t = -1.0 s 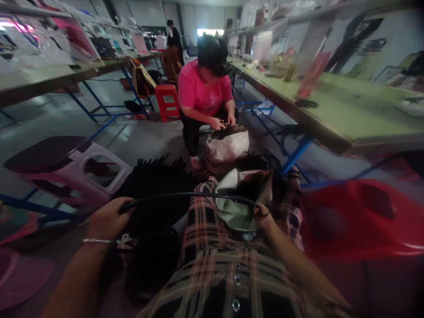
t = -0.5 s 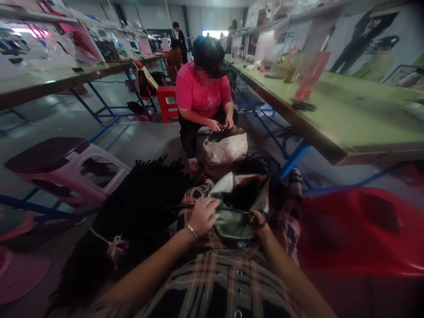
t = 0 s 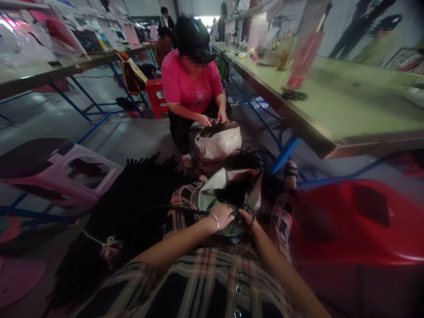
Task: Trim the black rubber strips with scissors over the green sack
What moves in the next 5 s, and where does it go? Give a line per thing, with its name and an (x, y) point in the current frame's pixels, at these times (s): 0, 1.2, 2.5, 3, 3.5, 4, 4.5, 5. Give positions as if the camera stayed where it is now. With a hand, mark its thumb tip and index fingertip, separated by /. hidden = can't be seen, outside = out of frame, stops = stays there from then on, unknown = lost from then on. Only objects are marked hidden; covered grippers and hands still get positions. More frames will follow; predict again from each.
black rubber strips: (201, 212) (227, 199) (226, 201) stops
black-handled scissors: (244, 213) (235, 213) stops
left hand: (235, 217)/(230, 216) (228, 204)/(228, 201) (227, 205)/(226, 204) (225, 205)/(223, 205) (227, 205)/(225, 205) (227, 206)/(226, 206) (222, 205)/(222, 203) (220, 203)/(220, 204)
right hand: (239, 209)/(241, 214) (230, 217)/(231, 221) (230, 219)/(232, 225) (229, 218)/(231, 224) (227, 222)/(225, 224) (227, 222)/(226, 225) (230, 220)/(230, 226) (230, 219)/(231, 225)

